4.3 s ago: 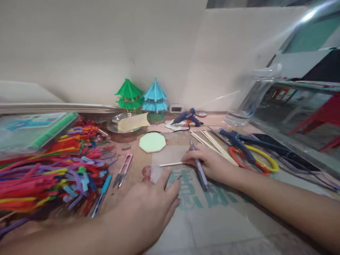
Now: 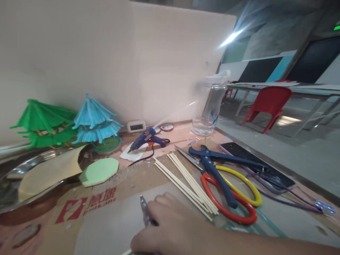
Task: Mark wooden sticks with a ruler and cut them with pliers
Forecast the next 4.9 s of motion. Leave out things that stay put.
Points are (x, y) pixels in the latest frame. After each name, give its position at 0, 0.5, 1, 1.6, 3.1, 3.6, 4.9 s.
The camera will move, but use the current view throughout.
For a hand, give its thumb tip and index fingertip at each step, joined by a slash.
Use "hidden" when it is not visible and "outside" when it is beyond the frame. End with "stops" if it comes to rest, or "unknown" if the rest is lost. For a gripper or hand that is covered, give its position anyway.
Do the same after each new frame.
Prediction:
purple pen: (147, 218) (152, 229) outside outside outside outside outside
thin wooden stick: (128, 251) (128, 252) outside outside outside outside outside
right hand: outside/(130, 249) outside/(132, 249) outside outside outside outside outside

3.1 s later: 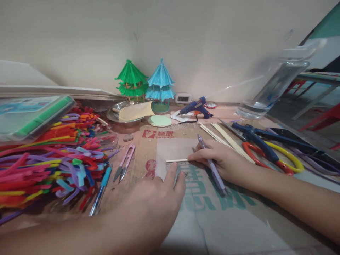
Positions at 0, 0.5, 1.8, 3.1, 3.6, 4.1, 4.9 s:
purple pen: (211, 164) (211, 165) (211, 165) (242, 140) (233, 169) (218, 171) (215, 170)
small clear ruler: (182, 172) (182, 172) (182, 172) hidden (180, 170) (181, 173) (175, 167)
right hand: (194, 160)/(187, 163) (193, 159)/(188, 162) (194, 160)/(188, 163) (208, 135)/(206, 148) (203, 158)/(193, 157) (191, 159)/(186, 165) (191, 159)/(186, 163)

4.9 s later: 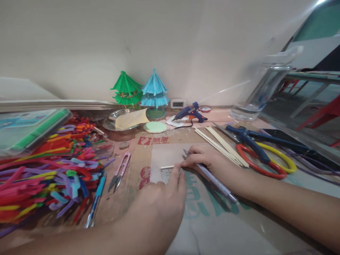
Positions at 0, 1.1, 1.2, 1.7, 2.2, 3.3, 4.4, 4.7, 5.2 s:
purple pen: (209, 176) (211, 177) (211, 177) (211, 176) (238, 154) (219, 168) (218, 173) (219, 174) (242, 158)
thin wooden stick: (180, 166) (178, 166) (178, 166) (180, 166) (183, 163) (187, 163) (179, 167) (180, 167) (186, 163)
small clear ruler: (170, 174) (170, 175) (170, 174) (171, 172) (177, 167) hidden (175, 173) (175, 173) (176, 167)
left hand: (164, 195)/(183, 172) (168, 197)/(183, 173) (168, 197)/(183, 174) (166, 196)/(184, 175) (160, 190)/(184, 173) (167, 178)/(184, 171) (191, 190)/(188, 172) (191, 186)/(188, 170) (173, 186)/(187, 169)
right hand: (186, 165)/(181, 169) (185, 166)/(181, 171) (185, 166)/(181, 170) (186, 164)/(181, 168) (198, 148)/(206, 153) (189, 162)/(190, 166) (185, 165)/(186, 170) (186, 163)/(187, 170) (201, 148)/(200, 151)

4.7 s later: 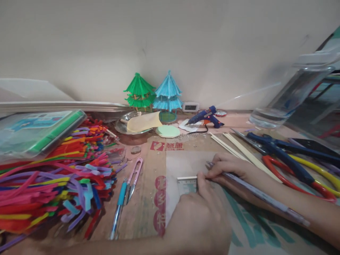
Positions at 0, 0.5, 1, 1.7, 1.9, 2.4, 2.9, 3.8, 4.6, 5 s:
purple pen: (255, 192) (288, 176) (273, 166) (272, 171) (272, 172) (272, 171) (272, 171) (271, 169) stops
thin wooden stick: (201, 177) (211, 173) (211, 173) (209, 173) stops
small clear ruler: (192, 183) (193, 176) stops
left hand: (214, 201)/(209, 182) (194, 199)/(207, 180) (191, 199)/(207, 180) (184, 197)/(198, 181) (184, 196)/(198, 181) (186, 199)/(199, 180) (183, 198)/(198, 181) (184, 194)/(197, 180) stops
right hand: (210, 174)/(209, 182) (229, 158)/(227, 161) (227, 161)/(241, 170) (226, 164)/(239, 173) (227, 164)/(240, 173) (227, 164)/(241, 173) stops

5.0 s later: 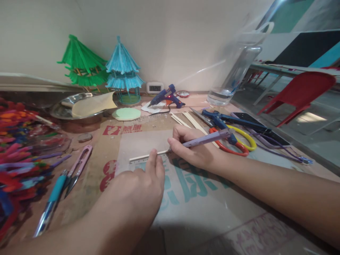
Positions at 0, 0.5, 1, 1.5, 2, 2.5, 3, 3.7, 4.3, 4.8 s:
purple pen: (199, 140) (200, 141) (200, 141) (200, 141) (213, 139) (195, 157) (144, 125) (184, 132) (249, 67) (237, 96)
thin wooden stick: (158, 153) (158, 153) (157, 154) (157, 153) (158, 153) (158, 153) (120, 124) (127, 123) stops
thin wooden stick: hidden hidden hidden hidden hidden hidden hidden hidden (174, 105) (154, 109)
left hand: (136, 179)/(151, 164) (138, 179)/(156, 160) (134, 180)/(151, 162) (134, 179)/(150, 161) (138, 180)/(158, 160) (136, 185)/(159, 161) (135, 186)/(156, 160) (137, 184)/(158, 162) (136, 149)/(157, 150) (123, 128)/(123, 143)
right hand: (168, 140)/(180, 146) (168, 141)/(180, 148) (168, 141)/(180, 147) (167, 142)/(179, 147) (171, 133)/(175, 141) (169, 150)/(171, 153) (136, 120)/(135, 121) (182, 132)/(180, 132) (177, 84)/(179, 97) (196, 65)/(198, 87)

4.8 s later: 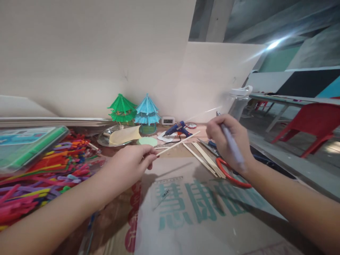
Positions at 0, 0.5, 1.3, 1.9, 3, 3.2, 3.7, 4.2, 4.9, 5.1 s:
purple pen: (231, 142) (189, 180) (188, 187) stops
thin wooden stick: (177, 144) (170, 171) (168, 179) stops
small clear ruler: (169, 180) (167, 181) (164, 184) stops
left hand: (157, 156)/(155, 166) (148, 192)/(157, 190) (166, 210)/(172, 191) (167, 204)/(171, 194) (164, 202)/(171, 195) (163, 205)/(172, 194) (166, 203)/(171, 195) (167, 204)/(171, 195) (165, 203)/(170, 195) (168, 204)/(169, 194)
right hand: (203, 123)/(206, 133) (174, 172)/(173, 173) (173, 178)/(167, 179) stops

